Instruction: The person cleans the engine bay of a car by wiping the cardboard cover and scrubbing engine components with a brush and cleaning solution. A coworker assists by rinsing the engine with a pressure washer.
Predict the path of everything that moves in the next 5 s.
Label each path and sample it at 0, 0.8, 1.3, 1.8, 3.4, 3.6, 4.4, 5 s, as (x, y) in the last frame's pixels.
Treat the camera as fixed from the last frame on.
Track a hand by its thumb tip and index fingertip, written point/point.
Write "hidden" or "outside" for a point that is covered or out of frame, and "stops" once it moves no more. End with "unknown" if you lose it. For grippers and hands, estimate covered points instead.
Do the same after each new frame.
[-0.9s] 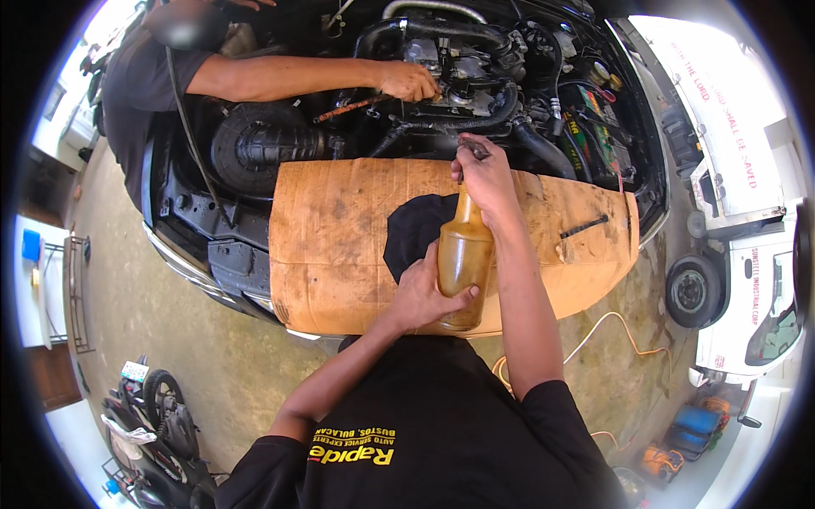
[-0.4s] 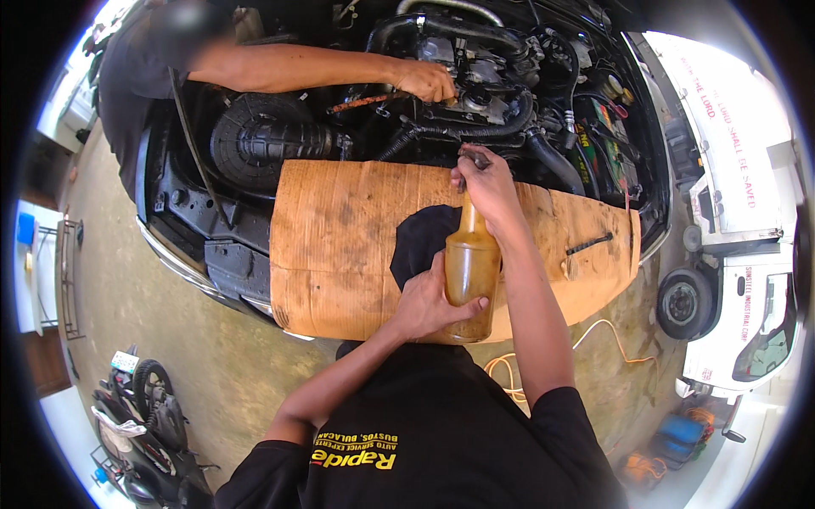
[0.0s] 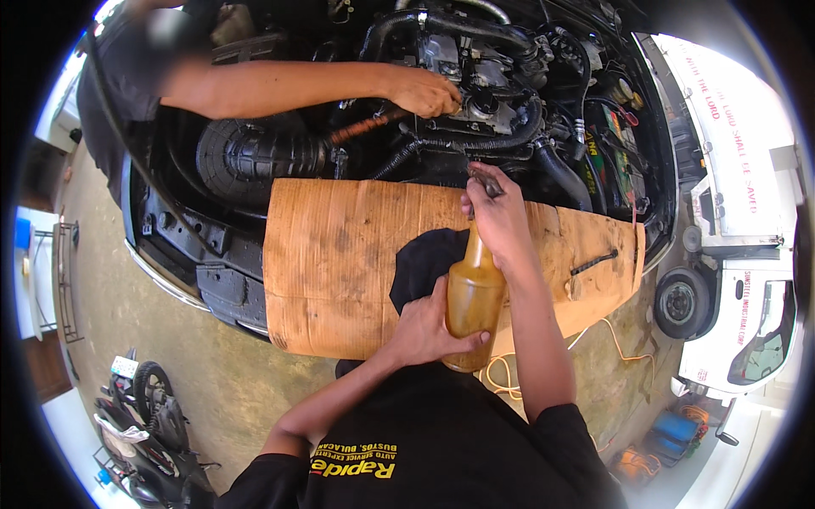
yellow spray bottle: (476, 288) (477, 280) (481, 280) (529, 232) (527, 219) (530, 216) (530, 191) (521, 172)
left hand: (488, 337)/(452, 283) (488, 344)/(449, 293) (487, 339)/(457, 280) (518, 300)/(499, 226) (525, 278)/(509, 211) (525, 278)/(512, 212) (533, 235)/(498, 158) (537, 228)/(489, 179)
right hand: (469, 184)/(468, 172) (461, 192)/(461, 175) (472, 187)/(476, 168) (555, 136)/(550, 125) (545, 125)/(543, 111) (550, 124)/(550, 110) (567, 87)/(568, 73) (535, 80)/(535, 67)

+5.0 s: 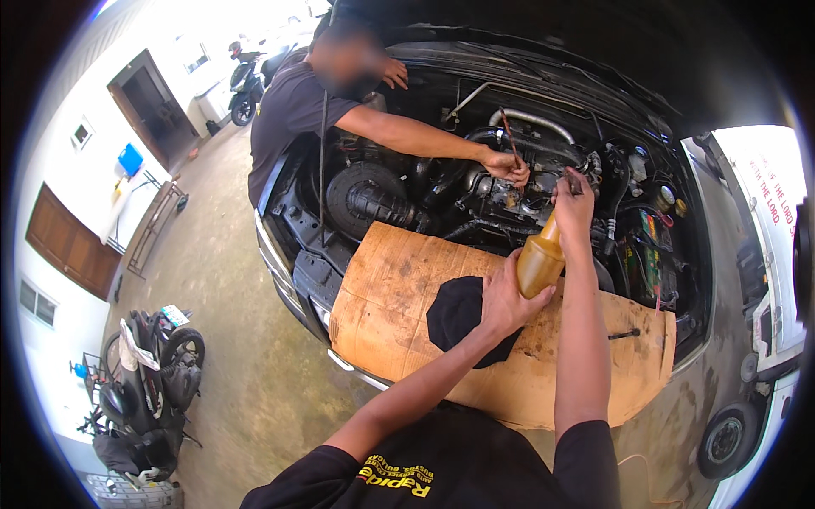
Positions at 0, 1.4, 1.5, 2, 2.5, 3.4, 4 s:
yellow spray bottle: (545, 249) (555, 263) (554, 264) (558, 257) (546, 260) (538, 261) (539, 261)
left hand: (550, 291)/(518, 249) (556, 307)/(529, 260) (557, 308)/(531, 263) (556, 304)/(527, 259) (552, 301)/(523, 260) (547, 301)/(520, 264) (547, 304)/(516, 265)
right hand: (563, 180)/(566, 171) (578, 198)/(575, 195) (575, 197)/(572, 195) (568, 192)/(569, 187) (552, 194)/(550, 198) (547, 198)/(543, 203) (545, 195)/(541, 196)

